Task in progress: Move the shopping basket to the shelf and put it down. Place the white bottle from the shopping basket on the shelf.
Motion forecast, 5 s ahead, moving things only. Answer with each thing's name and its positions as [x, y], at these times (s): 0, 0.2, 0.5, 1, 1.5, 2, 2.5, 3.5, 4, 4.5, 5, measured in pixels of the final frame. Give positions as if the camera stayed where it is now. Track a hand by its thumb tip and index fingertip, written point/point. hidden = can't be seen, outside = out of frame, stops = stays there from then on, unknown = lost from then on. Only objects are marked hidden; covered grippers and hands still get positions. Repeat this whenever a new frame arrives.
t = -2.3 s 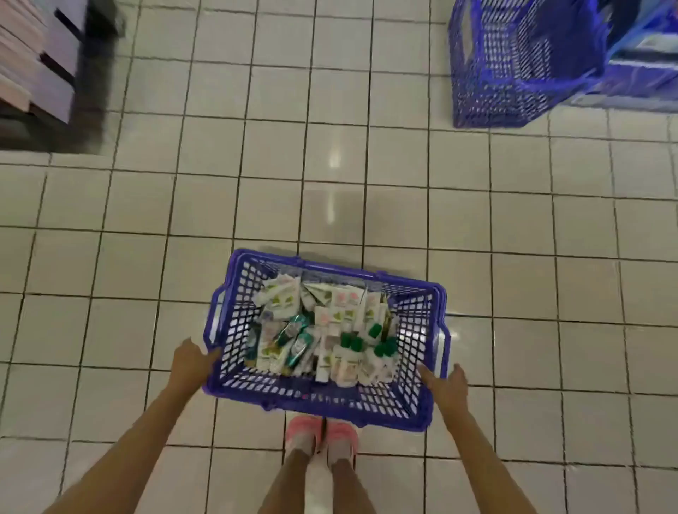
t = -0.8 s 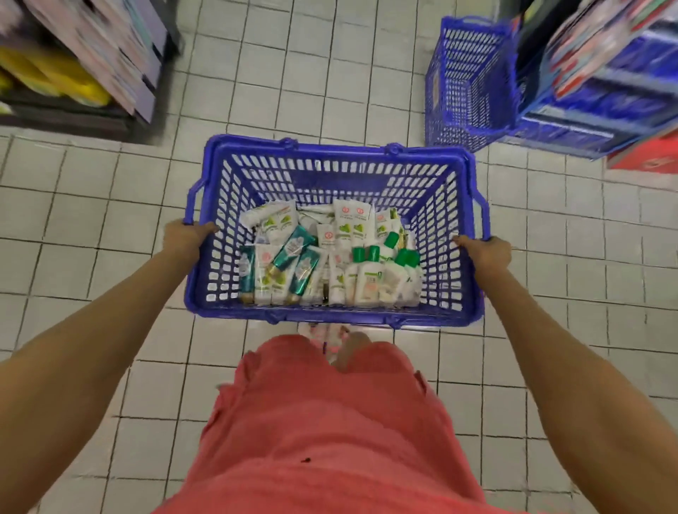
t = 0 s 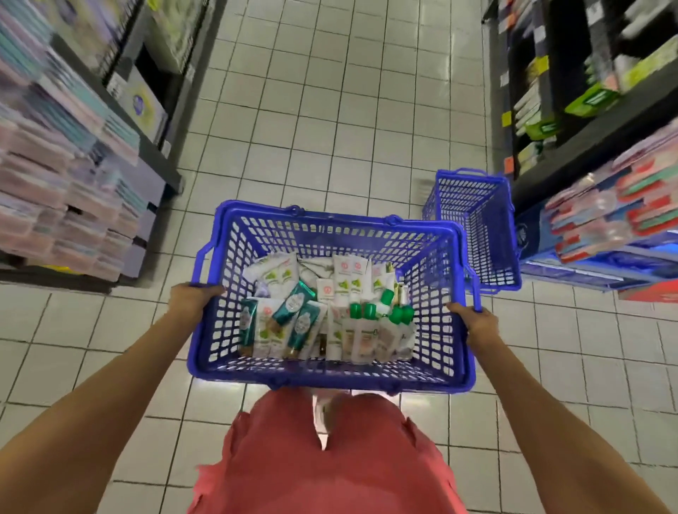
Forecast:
blue shopping basket with toiletries: [333, 299] [330, 230] [324, 151] [373, 61] [412, 8] outside [418, 2] [419, 24] stops
white bottle with green cap: [366, 336] [366, 336] [366, 336] [366, 336] [366, 336] [366, 336] [366, 336] [366, 336] [366, 336] [366, 336] [440, 19]
left hand: [225, 291]/[214, 291] [228, 216]/[220, 214] [238, 112]/[229, 112] [304, 18]/[292, 31] outside outside outside outside outside outside [441, 18]/[434, 21]
right hand: [443, 308]/[455, 313] [436, 229]/[446, 233] [426, 145]/[433, 147] [466, 40]/[474, 42] outside outside outside [471, 4]/[476, 8] [469, 9]/[479, 11] [473, 0]/outside [449, 21]/[450, 25]

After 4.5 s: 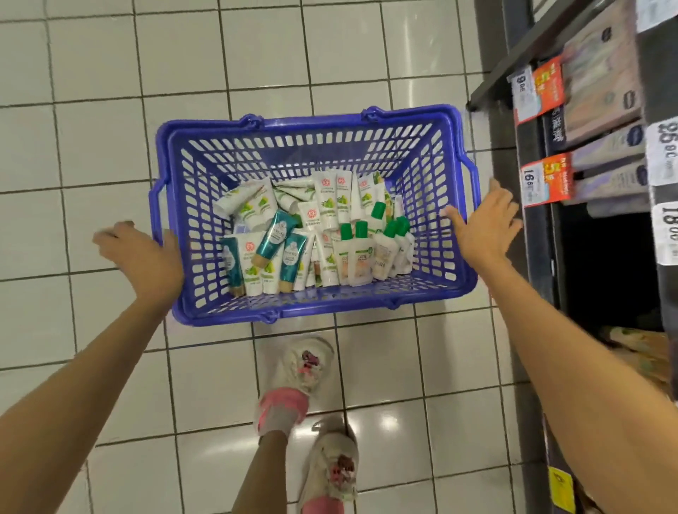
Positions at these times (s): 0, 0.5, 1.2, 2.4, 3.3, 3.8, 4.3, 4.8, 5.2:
white bottle with green cap: [361, 255] [362, 251] [348, 231] outside outside outside outside outside outside
white bottle with green cap: [385, 252] [385, 252] [410, 234] outside outside outside outside outside outside
left hand: [164, 227]/[131, 225] [364, 258]/[345, 250] [352, 241]/[344, 226] outside outside outside outside outside outside
right hand: [451, 206]/[490, 186] [389, 255]/[394, 259] [404, 231]/[404, 229] outside outside outside outside outside outside

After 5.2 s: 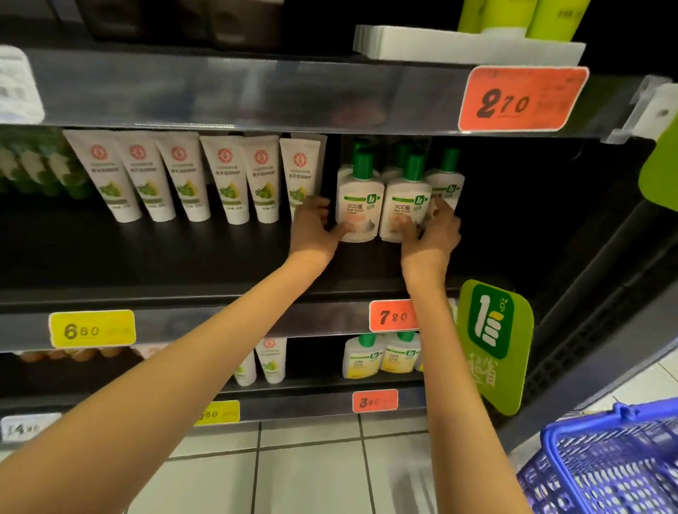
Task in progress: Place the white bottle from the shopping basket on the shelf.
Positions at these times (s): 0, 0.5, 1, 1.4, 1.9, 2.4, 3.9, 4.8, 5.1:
white bottle with green cap: hidden hidden hidden hidden hidden hidden [353, 226] [339, 241] [342, 242]
white bottle with green cap: hidden hidden outside outside outside hidden [464, 213] [451, 211] [450, 210]
left hand: [346, 218]/[329, 199] outside unknown
right hand: [405, 218]/[433, 203] outside unknown

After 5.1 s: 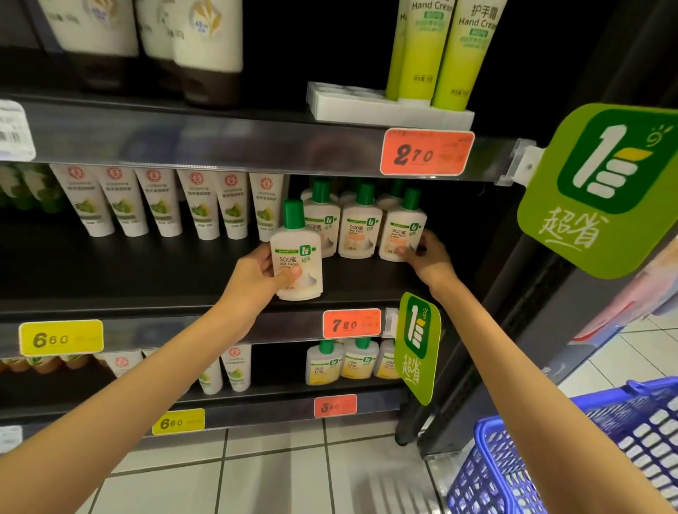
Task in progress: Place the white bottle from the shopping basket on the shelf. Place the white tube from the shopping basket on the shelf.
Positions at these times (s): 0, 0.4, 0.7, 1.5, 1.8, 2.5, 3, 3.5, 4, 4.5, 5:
white bottle with green cap: [297, 259] [286, 258] [307, 252] [320, 239] [321, 237] hidden hidden hidden hidden hidden hidden
left hand: [300, 269]/[294, 242] [289, 269]/[285, 240] [310, 261]/[302, 237] [310, 262]/[301, 247] [309, 257]/[302, 246] outside unknown
right hand: [398, 247]/[411, 233] [401, 238]/[420, 225] [358, 220]/[371, 201] [327, 259]/[334, 248] [327, 256]/[333, 245] outside unknown

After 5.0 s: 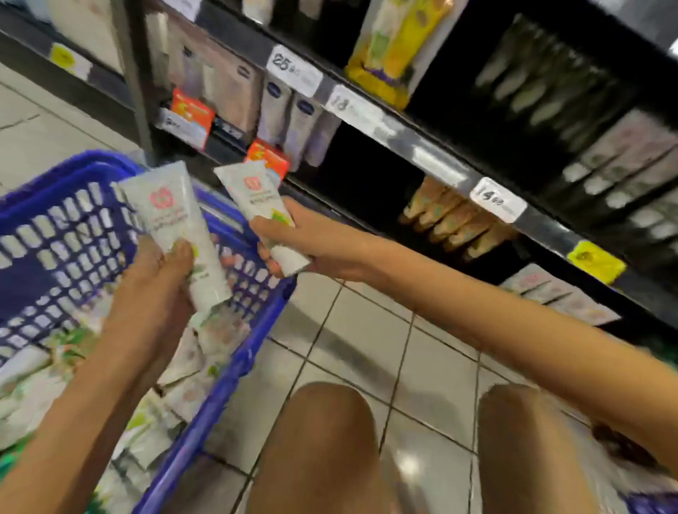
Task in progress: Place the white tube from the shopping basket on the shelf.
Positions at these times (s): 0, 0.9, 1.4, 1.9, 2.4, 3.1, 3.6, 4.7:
white tube with red logo: [180, 233] [624, 178] [602, 161] [610, 158] [612, 159] hidden hidden hidden
white tube with red logo: [265, 215] [657, 191] [630, 182] [634, 174] [631, 173] hidden hidden hidden
white tube with red logo: hidden hidden hidden hidden hidden hidden [135, 321] [149, 330]
left hand: [189, 241]/[203, 227] [616, 201]/[616, 171] [581, 196]/[586, 162] [588, 186]/[586, 165] [588, 185]/[588, 165] [312, 270]/[308, 246] [81, 359]/[79, 350] [114, 381]/[73, 403]
right hand: [252, 225]/[257, 225] [628, 208]/[636, 191] [599, 208]/[611, 190] [600, 194]/[618, 188] [600, 194]/[611, 186] [383, 241]/[378, 232] [184, 298]/[185, 305] [140, 352]/[143, 356]

